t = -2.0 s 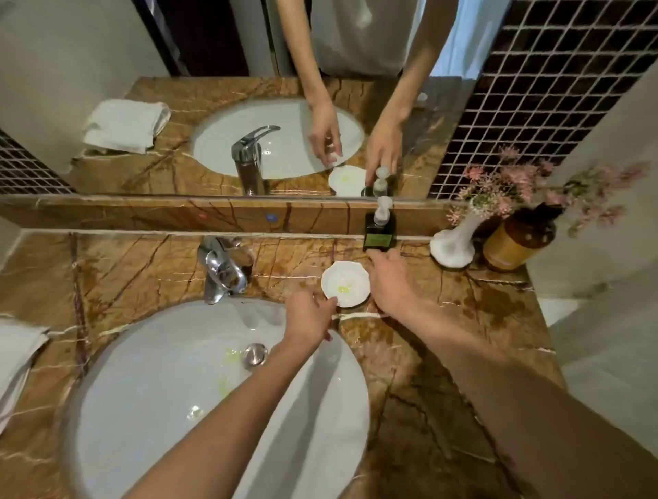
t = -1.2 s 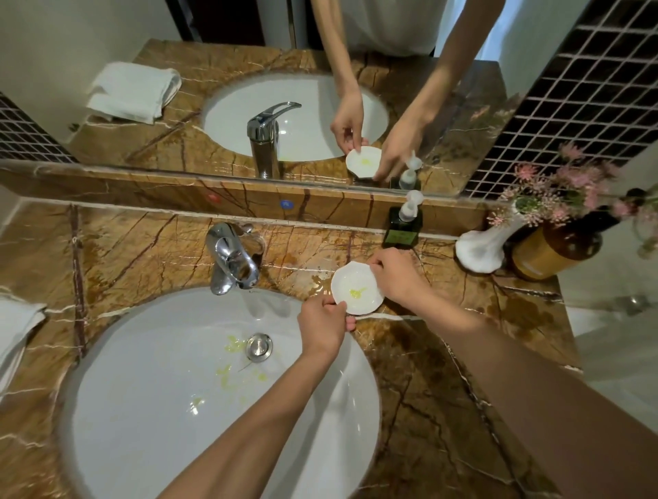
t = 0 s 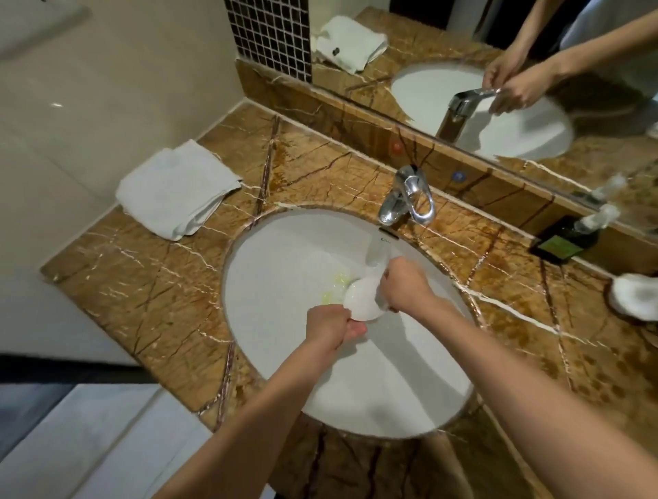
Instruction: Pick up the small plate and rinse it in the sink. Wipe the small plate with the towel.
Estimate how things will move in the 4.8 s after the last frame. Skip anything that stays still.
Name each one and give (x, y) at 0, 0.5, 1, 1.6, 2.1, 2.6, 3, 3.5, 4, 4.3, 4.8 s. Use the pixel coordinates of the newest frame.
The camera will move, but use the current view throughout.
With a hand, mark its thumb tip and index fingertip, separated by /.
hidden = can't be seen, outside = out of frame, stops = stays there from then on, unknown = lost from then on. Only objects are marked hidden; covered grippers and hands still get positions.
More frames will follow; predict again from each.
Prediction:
small white plate: (365, 298) (305, 261) (215, 209) (148, 191) (137, 185) (135, 185) (129, 191) (135, 193) (137, 195) (141, 197) (142, 198)
white towel: (178, 190) (178, 190) (178, 190) (205, 199) (191, 198) (198, 201) (201, 201) (206, 204) stops
left hand: (349, 321)/(357, 319) (288, 272)/(285, 256) (208, 215)/(208, 208) (148, 197)/(145, 196) (135, 190)/(134, 183) (139, 188)/(134, 182) (132, 194)/(128, 189) (129, 192)/(124, 187) (136, 198)/(132, 189) (133, 198)/(133, 190) (137, 202)/(134, 195)
right hand: (395, 288)/(389, 291) (338, 261)/(321, 266) (251, 212)/(236, 218) (197, 178)/(201, 175) (161, 154)/(164, 155) (144, 182)/(143, 184) (141, 195)/(119, 180) (169, 196)/(156, 204) (160, 194)/(153, 182) (159, 200)/(143, 200) (168, 194)/(148, 179)

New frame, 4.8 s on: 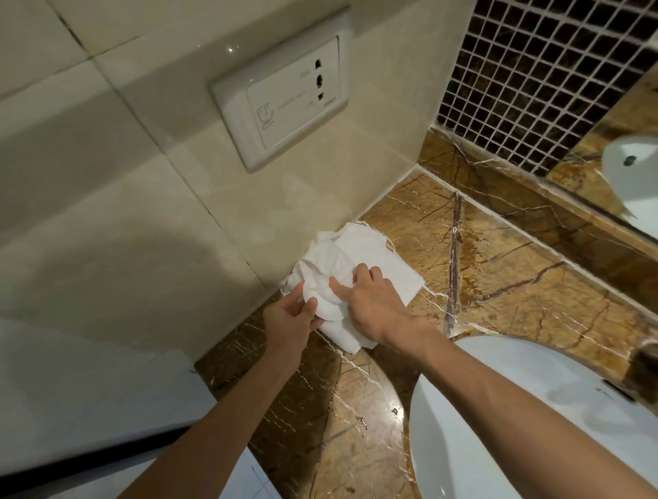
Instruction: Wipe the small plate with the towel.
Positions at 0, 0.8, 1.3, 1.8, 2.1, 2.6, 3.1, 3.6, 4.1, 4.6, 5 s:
small white plate: (322, 299) (323, 299) (330, 295) (328, 275) (327, 283) (332, 289) (328, 276) (341, 296) (332, 290) (311, 280) (331, 280)
white towel: (351, 276) (354, 274) (353, 281) (361, 274) (368, 271) (366, 269) (370, 277) (365, 271) (367, 273) (370, 278) (368, 285)
left hand: (315, 303)/(306, 287) (317, 300)/(311, 289) (325, 319)/(324, 290) (331, 288)/(325, 295) (322, 277)/(329, 284) (329, 293)/(334, 308) (326, 280)/(335, 279) (335, 309)/(340, 295) (330, 297)/(342, 300) (310, 279)/(316, 267) (331, 288)/(338, 275)
right hand: (350, 297)/(326, 272) (353, 305)/(327, 275) (382, 283)/(410, 270) (378, 282)/(379, 282) (364, 280)/(369, 286) (356, 290)/(364, 303) (354, 315)/(358, 326) (367, 298)/(355, 294) (356, 301)/(349, 306) (352, 315)/(330, 312) (354, 316)/(335, 314)

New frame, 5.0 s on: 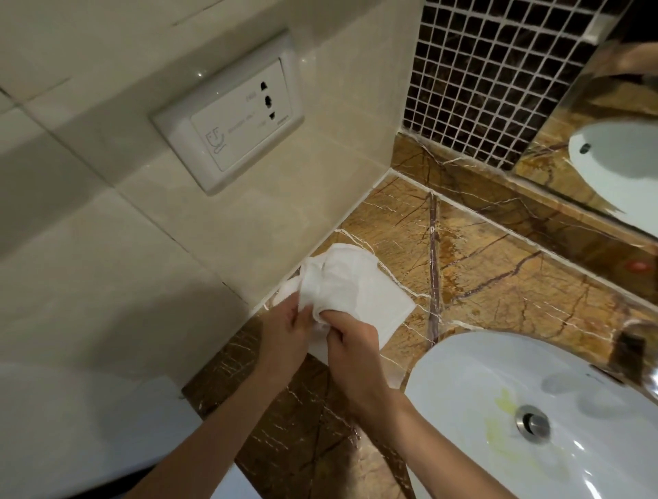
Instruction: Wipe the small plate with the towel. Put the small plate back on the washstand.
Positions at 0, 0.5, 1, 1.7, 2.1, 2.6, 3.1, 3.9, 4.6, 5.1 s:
small white plate: (309, 292) (305, 304) (300, 304) (306, 306) (359, 298) (568, 399) outside outside outside outside
white towel: (352, 292) (355, 292) (348, 288) (351, 292) (334, 299) (352, 283) stops
left hand: (309, 300)/(316, 287) (305, 313)/(290, 290) (295, 308)/(300, 296) (286, 316)/(292, 295) (338, 303)/(331, 281) (546, 374)/(539, 361) outside outside outside outside
right hand: (334, 326)/(315, 325) (343, 333)/(317, 316) (331, 345)/(286, 321) (362, 318)/(342, 306) (403, 307)/(403, 296) (587, 434)/(574, 418) outside outside outside outside

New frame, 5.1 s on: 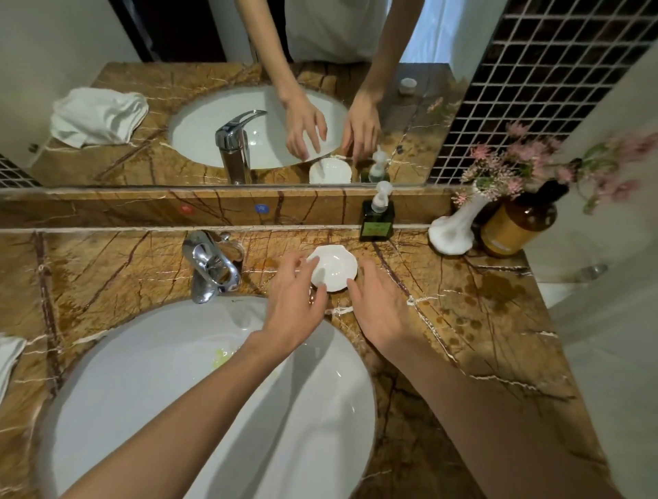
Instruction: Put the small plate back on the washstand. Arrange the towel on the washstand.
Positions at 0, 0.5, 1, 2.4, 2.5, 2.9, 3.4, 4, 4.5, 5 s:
round white soap: outside outside outside outside outside outside (435, 457) (372, 334) (329, 272) (322, 270)
round white soap: outside outside outside outside outside outside (367, 452) (309, 328) (297, 288) (303, 280)
left hand: (323, 284)/(316, 257) (370, 352)/(369, 306) (475, 484)/(463, 419) outside/(522, 498) outside/(520, 496) outside/(502, 490) (383, 484)/(371, 442) (313, 341)/(310, 317) (301, 298)/(298, 276) (305, 289)/(302, 268)
right hand: (350, 278)/(360, 256) (385, 351)/(392, 304) (504, 474)/(504, 420) outside outside outside (441, 483)/(432, 445) (371, 347)/(369, 313) (328, 277)/(324, 254) (330, 273)/(320, 257)

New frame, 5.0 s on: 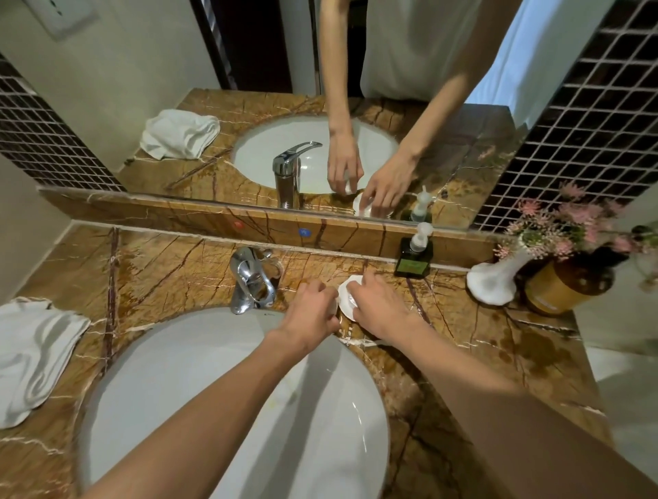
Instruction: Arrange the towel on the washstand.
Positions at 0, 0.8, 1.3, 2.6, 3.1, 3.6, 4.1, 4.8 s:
round white soap: (353, 298) (374, 301) (370, 301) (368, 300) (367, 303) (367, 303) (367, 303) hidden
round white soap: (333, 306) (368, 296) (364, 296) (365, 296) (367, 298) (367, 298) (367, 298) hidden
left hand: (334, 316)/(334, 294) (369, 307)/(368, 279) (367, 307)/(363, 285) (365, 302)/(361, 279) (323, 352)/(323, 316) (177, 469)/(160, 428) outside outside
right hand: (360, 303)/(352, 285) (375, 304)/(374, 297) (374, 298)/(373, 297) (374, 301)/(380, 290) (341, 356)/(346, 324) (224, 451)/(220, 401) outside outside

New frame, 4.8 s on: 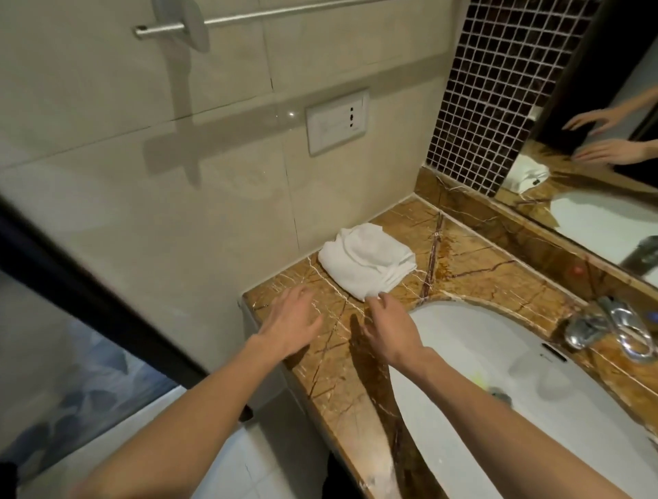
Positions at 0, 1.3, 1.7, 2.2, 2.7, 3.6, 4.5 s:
white towel: (367, 260) (371, 274) (368, 278) (368, 281) (353, 276) (353, 270) (353, 271)
left hand: (323, 314)/(316, 286) (370, 217)/(374, 210) (366, 223)/(362, 216) (378, 248)/(377, 237) (365, 261)/(366, 248) (363, 268)/(371, 246) (359, 266)/(366, 245)
right hand: (364, 324)/(367, 298) (398, 222)/(401, 238) (410, 223)/(411, 237) (380, 245)/(390, 230) (378, 251)/(380, 236) (373, 260)/(377, 242) (371, 262)/(375, 246)

